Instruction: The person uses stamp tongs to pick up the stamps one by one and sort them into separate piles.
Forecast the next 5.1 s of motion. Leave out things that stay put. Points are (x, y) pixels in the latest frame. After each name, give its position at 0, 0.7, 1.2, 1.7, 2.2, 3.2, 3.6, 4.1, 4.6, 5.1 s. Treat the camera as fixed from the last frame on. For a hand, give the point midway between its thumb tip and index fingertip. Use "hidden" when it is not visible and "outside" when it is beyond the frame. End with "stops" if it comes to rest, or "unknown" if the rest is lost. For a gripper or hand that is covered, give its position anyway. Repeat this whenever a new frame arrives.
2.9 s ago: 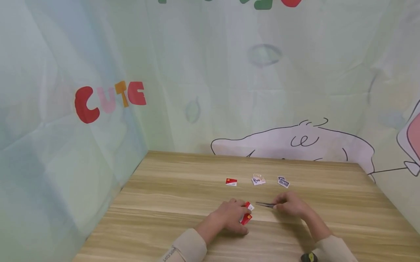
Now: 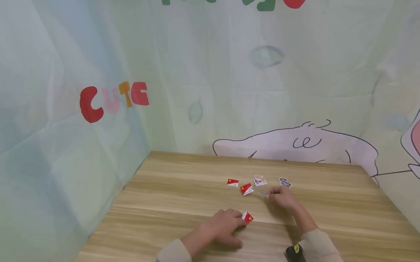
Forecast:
metal stamp tongs: (263, 194) (255, 188) (250, 189) (253, 185) (254, 187) (260, 206) (263, 214) (263, 219) stops
red and white stamp: (247, 189) (239, 184) stops
right hand: (259, 196) (250, 190) (247, 189) (249, 189) (252, 190) (258, 208) (261, 214) (261, 218) stops

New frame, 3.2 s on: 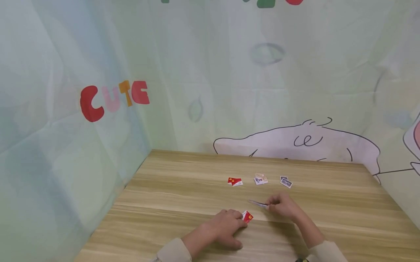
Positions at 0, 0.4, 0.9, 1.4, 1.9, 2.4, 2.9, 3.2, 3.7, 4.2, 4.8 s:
metal stamp tongs: (261, 205) (264, 212) (263, 217) (264, 218) (266, 217) (266, 214) (264, 208) (263, 206) (260, 202) (256, 194) (255, 190)
red and white stamp: (247, 216) (247, 216) (247, 216) (247, 216) (247, 215) (246, 211) (246, 202) (245, 200) (242, 194) (240, 187) (239, 184)
left hand: (237, 234) (237, 234) (237, 234) (236, 233) (234, 231) (231, 230) (224, 228) (222, 227) (221, 229) (223, 232) (222, 233)
right hand: (259, 206) (262, 213) (261, 216) (261, 217) (264, 217) (264, 216) (263, 210) (261, 208) (258, 203) (253, 196) (252, 193)

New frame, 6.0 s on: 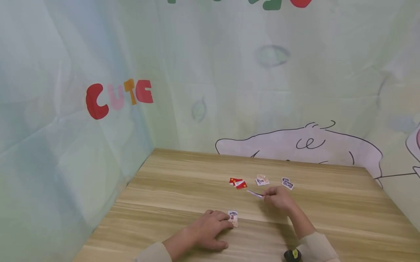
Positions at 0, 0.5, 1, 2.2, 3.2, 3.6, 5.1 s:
metal stamp tongs: (257, 194) (252, 205) (249, 209) (250, 214) (263, 213) (269, 212) (287, 200)
pale peach illustrated stamp: (233, 218) (233, 218) (233, 218) (234, 219) (245, 213) (250, 211) (268, 195)
right hand: (255, 196) (249, 205) (246, 208) (248, 212) (261, 213) (266, 211) (282, 201)

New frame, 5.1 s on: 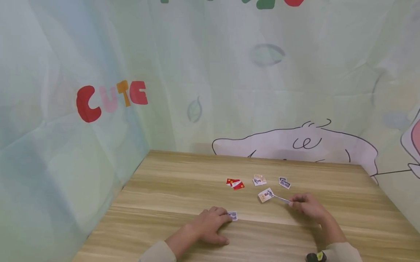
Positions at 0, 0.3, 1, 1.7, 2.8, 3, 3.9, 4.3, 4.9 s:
metal stamp tongs: (284, 200) (283, 195) (277, 187) (277, 188) (269, 204) (266, 206) (253, 216) (250, 215) (249, 216)
pale peach illustrated stamp: (266, 195) (265, 190) (261, 181) (260, 185) stops
right hand: (280, 201) (279, 198) (273, 190) (274, 191) (266, 206) (264, 208) (251, 216) (248, 215) (245, 215)

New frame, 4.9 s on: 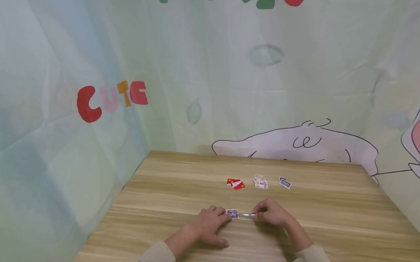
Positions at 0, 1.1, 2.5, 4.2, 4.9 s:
metal stamp tongs: (249, 215) (262, 214) (296, 201) hidden (308, 198)
dark blue stamp: (232, 214) (245, 216) (279, 197) (289, 186) (289, 186)
left hand: (224, 228) (225, 227) (241, 210) (250, 210) (239, 210)
right hand: (245, 215) (259, 214) (292, 202) unknown

